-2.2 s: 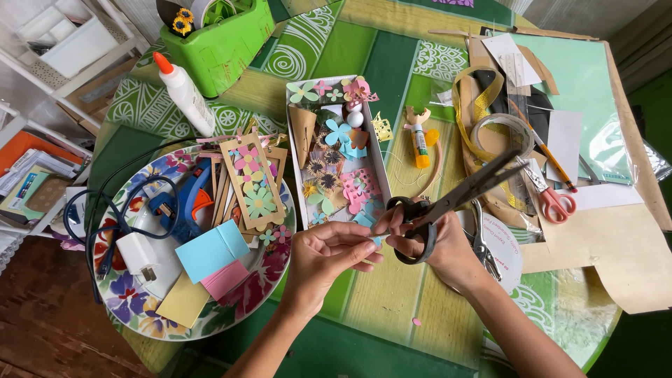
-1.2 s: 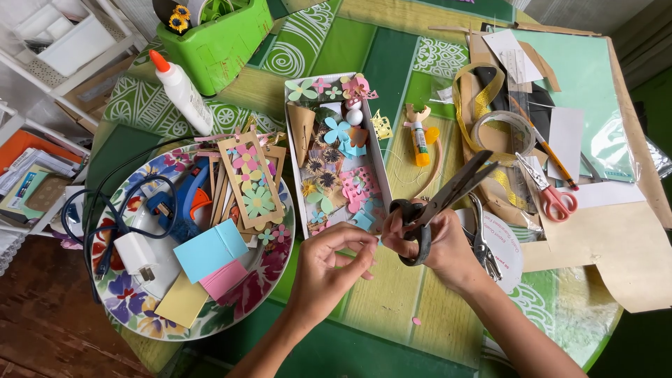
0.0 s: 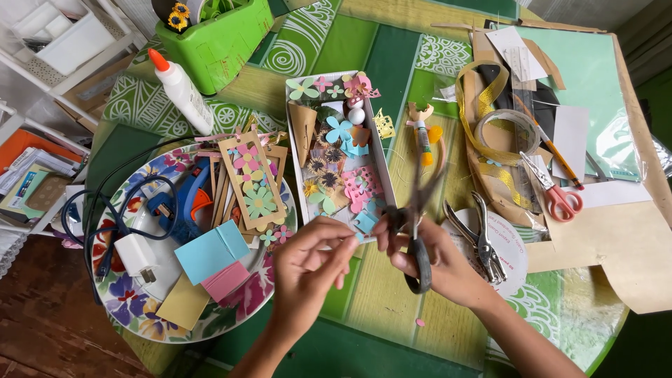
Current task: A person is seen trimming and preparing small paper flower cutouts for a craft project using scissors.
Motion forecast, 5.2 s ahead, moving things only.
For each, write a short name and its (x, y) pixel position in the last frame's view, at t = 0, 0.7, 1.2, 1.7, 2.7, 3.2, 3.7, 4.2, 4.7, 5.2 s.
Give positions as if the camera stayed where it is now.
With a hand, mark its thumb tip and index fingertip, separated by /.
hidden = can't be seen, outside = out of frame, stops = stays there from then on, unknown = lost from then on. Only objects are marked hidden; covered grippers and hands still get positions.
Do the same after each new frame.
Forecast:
large black-handled scissors: (414, 223) (367, 277) (371, 279) (372, 280) (369, 275) (374, 278) stops
tiny blue paper flower: (359, 237) (341, 247) (349, 251) stops
left hand: (351, 247)/(356, 245) (341, 254)/(341, 257) (347, 255)/(346, 257) (345, 252)/(342, 261) stops
right hand: (392, 258)/(376, 238) (365, 319)/(354, 307) (366, 314)/(363, 305) (369, 313)/(356, 295) (365, 309)/(372, 300) (377, 314)/(368, 297) (381, 315)/(371, 290) (383, 317)/(369, 280) (381, 316)/(369, 281) (374, 311)/(374, 298)

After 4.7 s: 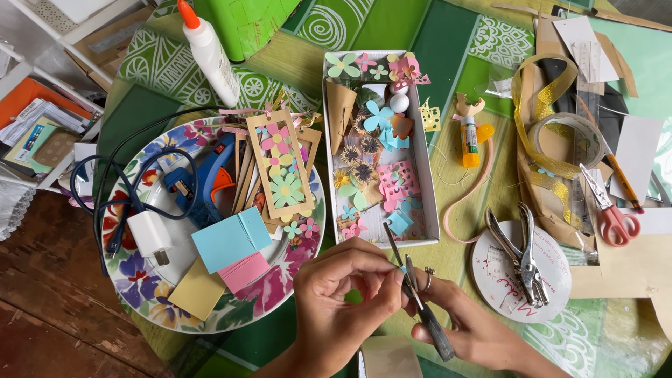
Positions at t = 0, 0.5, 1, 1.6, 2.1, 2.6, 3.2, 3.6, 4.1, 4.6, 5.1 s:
large black-handled scissors: (412, 288) (412, 286) (411, 284) (485, 251) (531, 269) (526, 284) (464, 265) (426, 303) stops
tiny blue paper flower: (403, 269) (401, 269) (403, 267) (425, 283) (450, 300) (441, 285) (420, 280) (410, 286) stops
left hand: (401, 274)/(398, 282) (401, 273)/(396, 283) (400, 271)/(397, 282) (424, 290)/(421, 285) (445, 305)/(448, 301) (444, 294)/(443, 288) (415, 283)/(416, 288) (407, 288)/(408, 291) (411, 288)/(408, 293) (407, 285)/(405, 293) (406, 283)/(403, 291)
right hand: (417, 332)/(401, 289) (411, 328)/(407, 310) (408, 323)/(407, 313) (445, 295)/(437, 289) (451, 301)/(480, 309) (444, 288)/(460, 290) (446, 318)/(415, 284) (422, 356)/(401, 294) (425, 352)/(406, 289) (423, 347)/(406, 282) (426, 347)/(416, 279)

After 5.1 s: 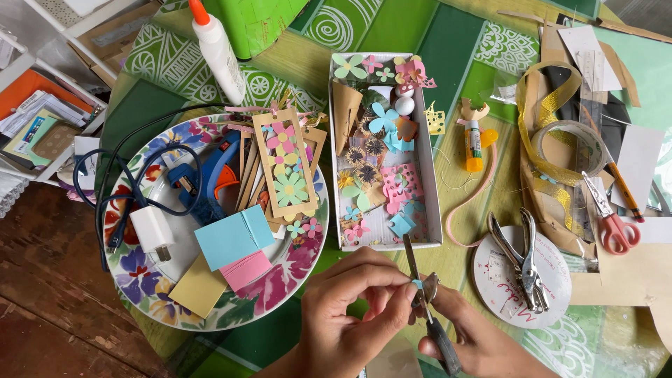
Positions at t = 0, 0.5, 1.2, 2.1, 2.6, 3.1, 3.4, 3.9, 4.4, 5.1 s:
large black-handled scissors: (423, 302) (421, 300) (422, 301) (422, 300) (422, 301) (421, 300) (421, 300) (422, 300) (419, 301) (451, 287)
tiny blue paper flower: (417, 283) (414, 284) (415, 283) (416, 282) (416, 284) (414, 283) (414, 283) (413, 286) (403, 290) (400, 324)
left hand: (413, 285)/(410, 293) (410, 288)/(408, 296) (411, 286)/(408, 294) (412, 285)/(408, 293) (413, 287)/(411, 298) (410, 287)/(405, 295) (410, 287)/(405, 295) (409, 293)/(407, 295) (400, 295)/(402, 298) (399, 327)/(388, 337)
right hand: (427, 350)/(418, 282) (420, 341)/(406, 305) (422, 346)/(400, 299) (425, 345)/(413, 284) (427, 348)/(403, 301) (426, 347)/(412, 282) (425, 346)/(409, 287) (424, 343)/(412, 299) (432, 341)/(418, 275) (469, 320)/(466, 308)

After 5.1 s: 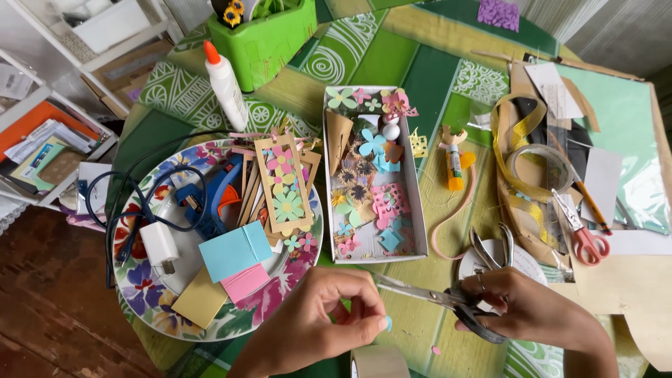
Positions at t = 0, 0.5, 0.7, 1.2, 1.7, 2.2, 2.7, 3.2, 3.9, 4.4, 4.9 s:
large black-handled scissors: (439, 297) (367, 303) (374, 306) stops
tiny blue paper flower: (388, 323) (396, 278) (402, 275) (417, 272) (419, 271) (420, 272) (416, 271) (422, 272) (420, 266) (417, 269) (421, 273)
left hand: (388, 326)/(378, 335) (396, 282)/(393, 281) (404, 281)/(396, 281) (419, 281)/(420, 278) (420, 277)/(421, 263) (420, 278)/(421, 264) (414, 274)/(414, 259) (419, 277)/(422, 266) (420, 277)/(423, 269) (419, 273)/(420, 268) (420, 281)/(423, 284)
right hand: (456, 327)/(454, 317) (387, 320)/(389, 299) (416, 296)/(416, 278) (423, 287)/(424, 277) (424, 283)/(422, 275) (429, 280)/(426, 275) (430, 272)/(420, 274) (421, 282)/(417, 278) (430, 275)/(424, 275) (429, 273)/(424, 277) (432, 268)/(427, 274)

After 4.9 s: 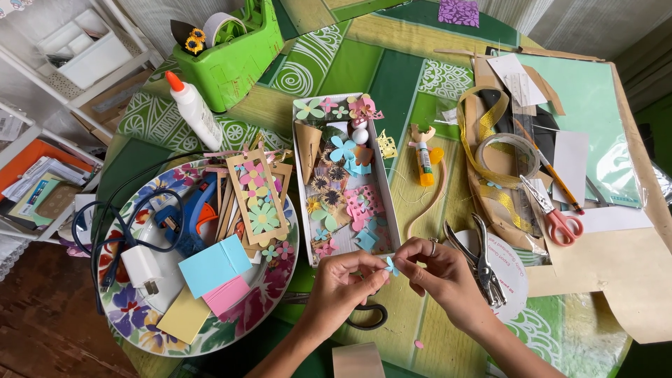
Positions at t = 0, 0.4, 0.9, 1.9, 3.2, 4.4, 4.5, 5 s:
tiny blue paper flower: (391, 267) (390, 267) (382, 259) (389, 267) (331, 242) (331, 242) (331, 242) hidden
folded blue paper scrap: (365, 239) (365, 239) (365, 239) (365, 239) (365, 239) hidden hidden (378, 251)
left hand: (386, 274)/(391, 277) (390, 274)/(392, 271) (379, 263)/(387, 268) (385, 271)/(393, 273) (332, 235)/(329, 248) (319, 223)/(319, 214) (322, 222)/(321, 217) (368, 258)/(375, 260)
right hand: (399, 261)/(396, 267) (399, 265)/(396, 273) (395, 268)/(392, 274) (402, 265)/(401, 269) (431, 235)/(429, 232) (369, 264)/(364, 240) (381, 255)/(368, 237) (391, 269)/(383, 238)

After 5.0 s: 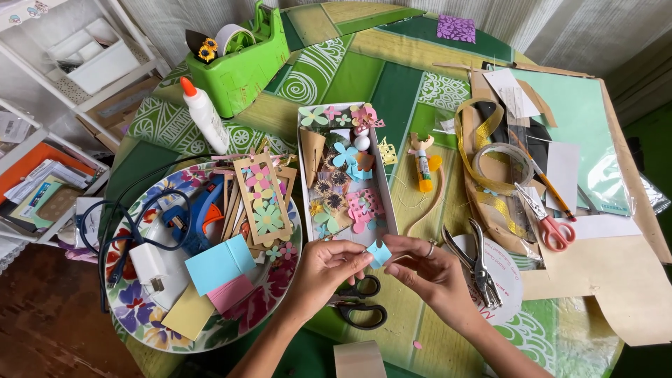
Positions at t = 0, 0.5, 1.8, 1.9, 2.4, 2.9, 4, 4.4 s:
folded blue paper scrap: (379, 253) (385, 263) (381, 260) (384, 260) (385, 264) (395, 267) (384, 260) (383, 259)
left hand: (370, 259)/(376, 262) (378, 267)/(375, 268) (383, 282)/(381, 251) (382, 279)/(380, 252) (379, 266)/(385, 244) (403, 289)/(387, 244) (381, 266)/(385, 261) (382, 269)/(388, 262)
right hand: (391, 270)/(384, 241) (385, 276)/(395, 265) (401, 259)/(406, 245) (401, 259)/(406, 246) (397, 265)/(403, 247) (405, 259)/(407, 243) (411, 252)/(399, 248) (388, 271)/(387, 258)

